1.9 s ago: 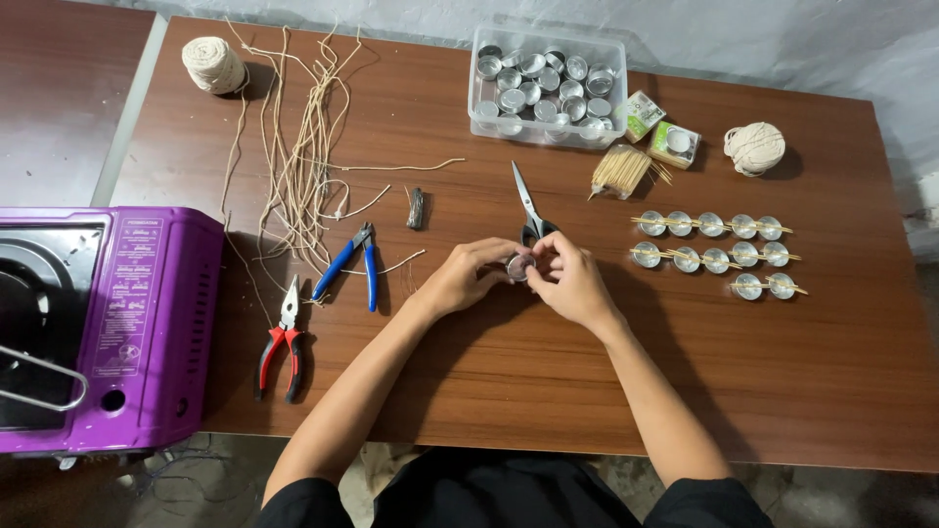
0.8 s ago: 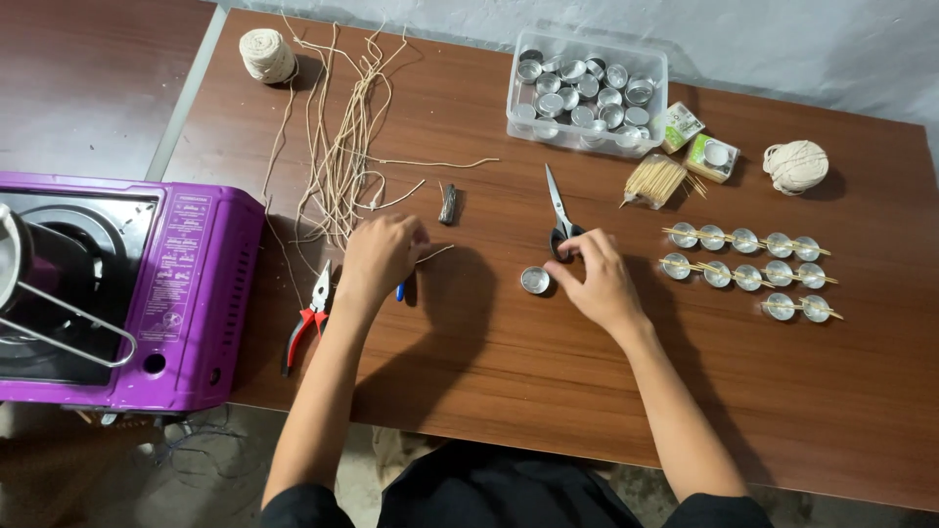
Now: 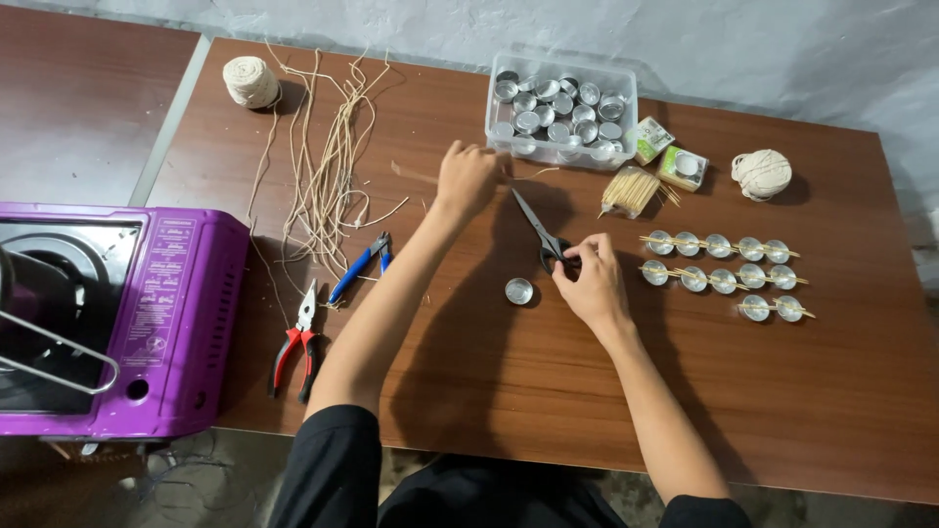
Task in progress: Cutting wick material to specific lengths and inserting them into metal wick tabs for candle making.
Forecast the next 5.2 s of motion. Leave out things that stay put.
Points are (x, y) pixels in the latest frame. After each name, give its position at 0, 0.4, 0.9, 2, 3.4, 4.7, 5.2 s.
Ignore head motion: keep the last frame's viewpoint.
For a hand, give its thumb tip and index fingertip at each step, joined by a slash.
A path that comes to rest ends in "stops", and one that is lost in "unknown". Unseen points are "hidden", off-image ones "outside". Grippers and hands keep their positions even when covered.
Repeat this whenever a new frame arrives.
black-handled scissors: (546, 239) (546, 241) (556, 250) (553, 244) (552, 246) (557, 250) (592, 249)
long strand of wick string: (437, 179) (499, 184) (440, 180) (460, 184) (468, 190) (460, 192) (473, 177)
left hand: (503, 182)/(503, 171) (492, 183)/(493, 179) (515, 186)/(510, 186) (531, 214)/(531, 209) (534, 225)/(533, 220) (529, 213)/(533, 208) (538, 190)/(539, 178)
right hand: (560, 266)/(570, 257) (558, 266)/(566, 240) (566, 278)/(569, 257) (541, 263)/(542, 260) (538, 266)/(542, 268) (543, 264)/(544, 267) (573, 264)/(580, 260)

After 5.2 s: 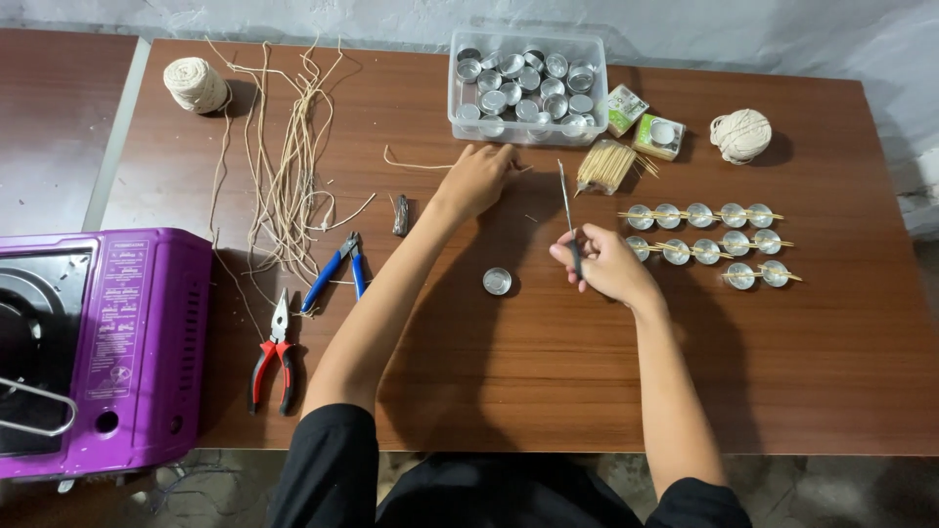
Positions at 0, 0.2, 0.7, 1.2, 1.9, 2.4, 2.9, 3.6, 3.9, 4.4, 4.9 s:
black-handled scissors: (571, 233) (574, 227) (586, 233) (541, 247) (534, 252) stops
long strand of wick string: (443, 167) (449, 172) (460, 174) (460, 174) (471, 153) (490, 151) stops
short cut piece of wick: (531, 217) (531, 217) hidden hidden hidden (471, 239) stops
left hand: (513, 175)/(513, 162) (522, 186)/(525, 162) (510, 215)/(508, 201) (468, 240)/(461, 229) (466, 243)/(460, 238) stops
right hand: (552, 252)/(559, 246) (571, 266)/(573, 243) (586, 261)/(586, 234) (563, 267)/(559, 245) (526, 174)/(533, 171) (559, 186)/(561, 182) (590, 201)/(581, 185) (595, 190)/(593, 181) (586, 190)/(588, 182) (565, 196)/(567, 189) (566, 182)/(569, 182)

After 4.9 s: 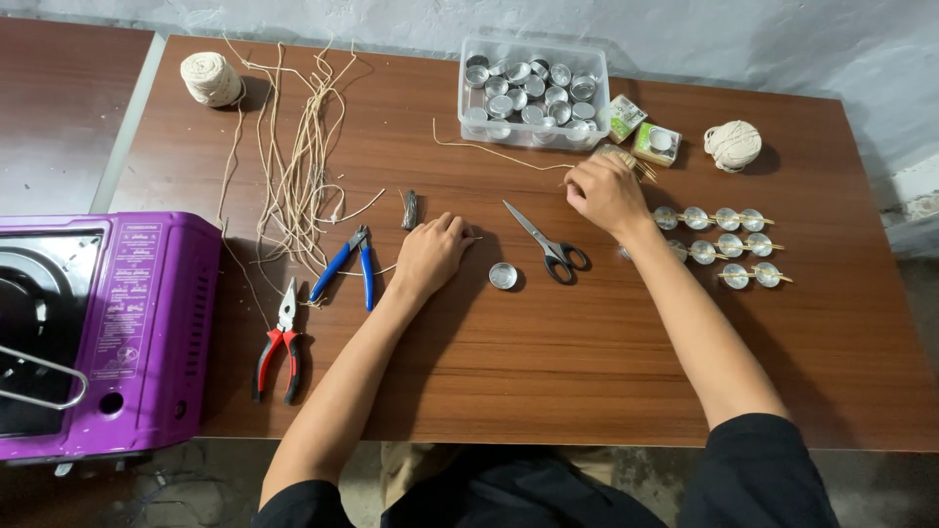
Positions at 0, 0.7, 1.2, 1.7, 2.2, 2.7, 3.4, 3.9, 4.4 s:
pair of wooden toothpicks: hidden hidden (568, 204) (575, 199) (538, 238) (522, 247) (525, 258) (510, 260) (454, 267)
left hand: (470, 242)/(462, 235) (470, 244)/(462, 236) (470, 243)/(463, 237) (469, 243)/(461, 236) (470, 243)/(463, 236) (471, 243)/(462, 236) (524, 253)/(522, 247) (516, 254)/(515, 246) (459, 254)/(449, 251)
right hand: (568, 186)/(571, 185) (570, 183)/(572, 177) (584, 207)/(586, 200) (574, 199)/(570, 195) (539, 234)/(538, 222) (525, 251)/(524, 245) (518, 260)/(527, 251) (512, 273)/(516, 261) (533, 258)/(531, 251)

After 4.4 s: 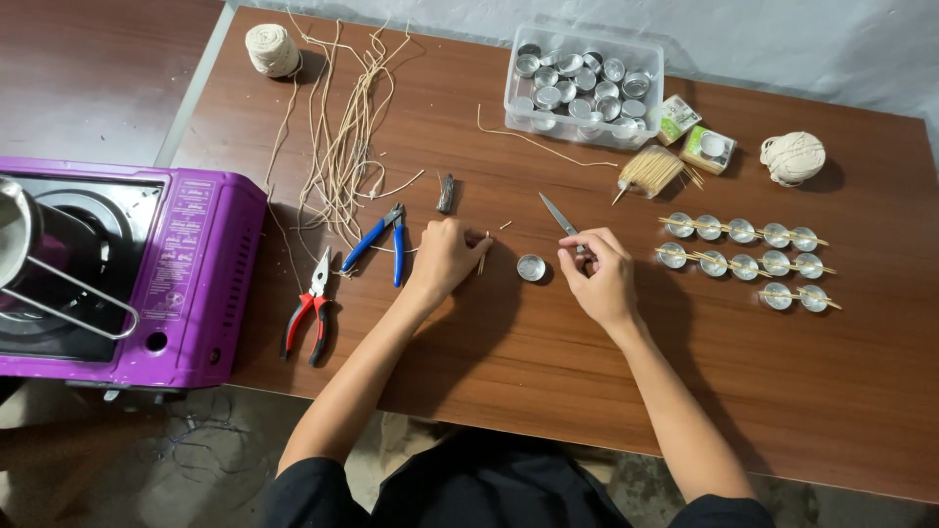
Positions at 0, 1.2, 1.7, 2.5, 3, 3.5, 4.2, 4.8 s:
thin piece of wire: hidden hidden (541, 257) (545, 248) (528, 231) (517, 230) hidden hidden
left hand: (489, 241)/(480, 238) (486, 250)/(481, 249) (543, 255)/(544, 235) (545, 248)/(546, 240) (513, 218)/(513, 213) (498, 210)/(498, 208) (389, 254)/(384, 253) (316, 266)/(310, 275)
right hand: (564, 252)/(562, 245) (521, 277)/(520, 261) (544, 263)/(539, 259) (546, 250)/(548, 242) (578, 237)/(575, 242) (567, 244)/(564, 255) (496, 296)/(497, 284) (356, 281)/(366, 251)

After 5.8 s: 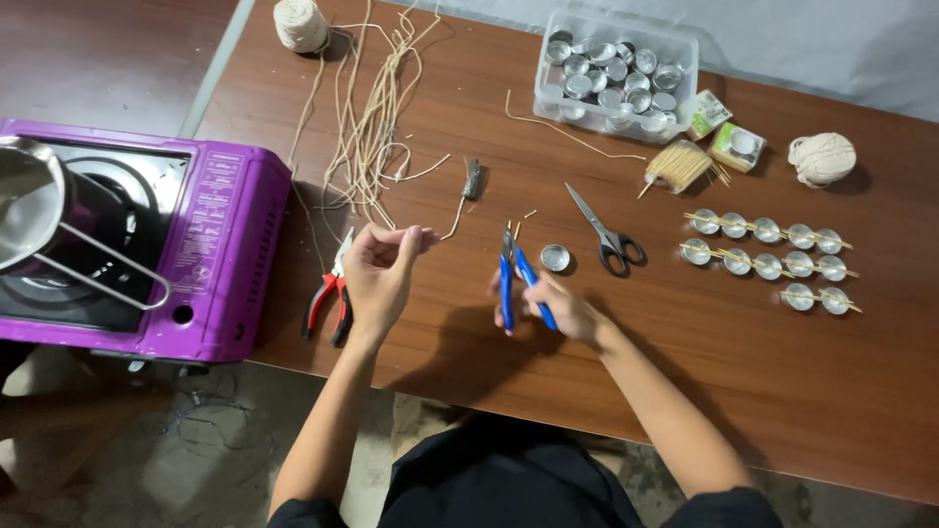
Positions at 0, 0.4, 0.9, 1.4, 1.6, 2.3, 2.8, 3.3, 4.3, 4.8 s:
blue-handled wire cutters: (516, 276) (534, 284) stops
thin piece of wire: (445, 235) (521, 241) (523, 242) (523, 240) (523, 240) (514, 243) hidden hidden hidden hidden
left hand: (423, 228)/(414, 238) (492, 239)/(482, 246) stops
right hand: (520, 289)/(493, 280) (532, 306)/(515, 293) (528, 301)/(516, 296) (527, 299)/(515, 300) (531, 297)/(512, 297) (522, 292)/(516, 301) (525, 289)/(517, 302) (527, 288)/(521, 301) (526, 288)/(513, 293) (528, 288)/(513, 294)

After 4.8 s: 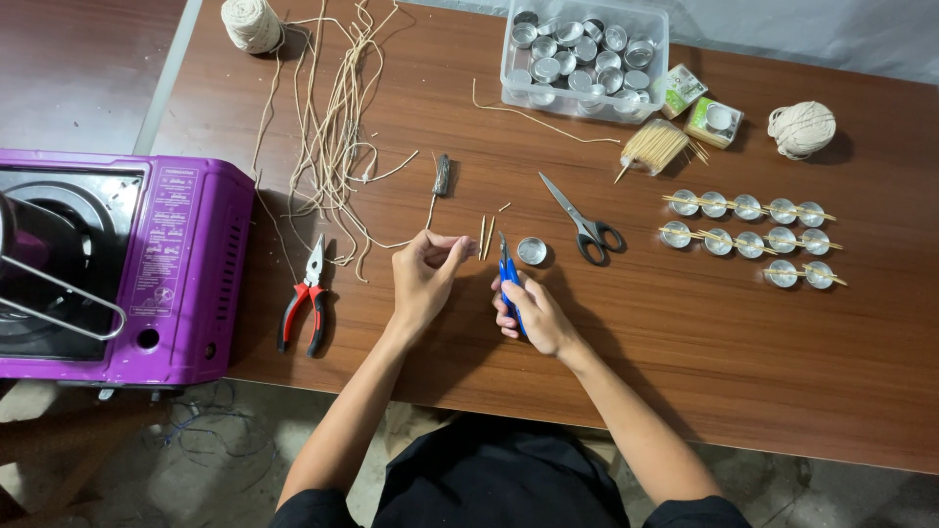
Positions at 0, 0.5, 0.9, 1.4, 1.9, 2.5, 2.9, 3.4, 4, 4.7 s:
blue-handled wire cutters: (508, 273) (507, 274) (506, 273) (505, 277) (505, 277) (517, 272) (525, 270) (524, 269) (446, 277) (387, 293)
left hand: (467, 241)/(461, 244) (466, 239)/(460, 241) (466, 239)/(461, 242) (467, 240)/(462, 241) (466, 239)/(461, 241) (437, 228)/(432, 234) (427, 241)/(412, 247) (422, 253)/(406, 262) (438, 285)/(452, 290) (380, 297)/(369, 288)
right hand: (504, 283)/(491, 291) (504, 283)/(490, 290) (503, 283)/(490, 292) (501, 285)/(488, 292) (500, 286)/(486, 291) (511, 281)/(496, 280) (518, 282)/(509, 263) (518, 281)/(508, 267) (459, 316)/(457, 284) (476, 303)/(477, 305)

